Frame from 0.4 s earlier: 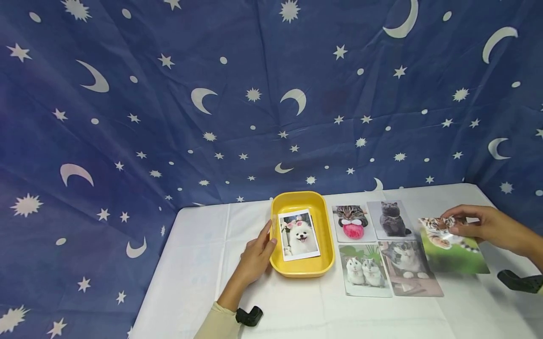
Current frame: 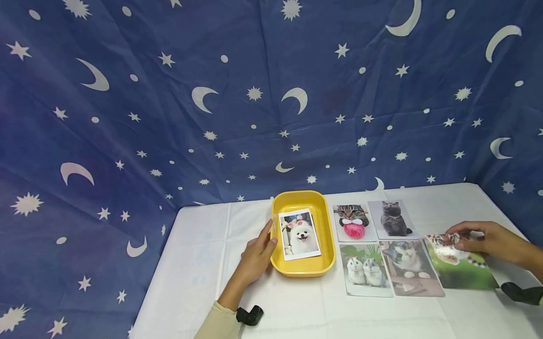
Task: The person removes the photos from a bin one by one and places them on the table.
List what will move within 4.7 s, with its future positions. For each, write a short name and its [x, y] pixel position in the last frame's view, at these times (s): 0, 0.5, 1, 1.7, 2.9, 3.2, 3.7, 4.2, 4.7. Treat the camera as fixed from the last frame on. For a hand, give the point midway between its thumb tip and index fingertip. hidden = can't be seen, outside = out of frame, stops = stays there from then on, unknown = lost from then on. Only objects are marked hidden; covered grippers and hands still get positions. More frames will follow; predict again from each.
white puppy photo: [300, 234] [300, 234] [300, 234] [300, 234] [298, 242] [300, 243] [302, 236] [354, 222] [418, 209]
right hand: [448, 239] [446, 236] [405, 210] [298, 204] [289, 221] [288, 223] [298, 214] [350, 199] [412, 185]

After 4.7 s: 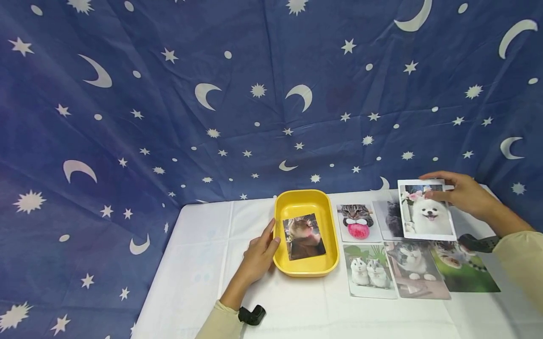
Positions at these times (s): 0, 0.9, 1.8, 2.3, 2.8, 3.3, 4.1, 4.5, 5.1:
white puppy photo: [426, 210] [439, 212] [434, 214] stops
brown monkey photo: [304, 236] [304, 236] [304, 236] [304, 236] [304, 236] [304, 237] [304, 248] [306, 249] [324, 224]
right hand: [418, 185] [433, 191] [429, 182] [352, 184] [299, 209] [288, 216] [291, 232] [295, 232] [327, 206]

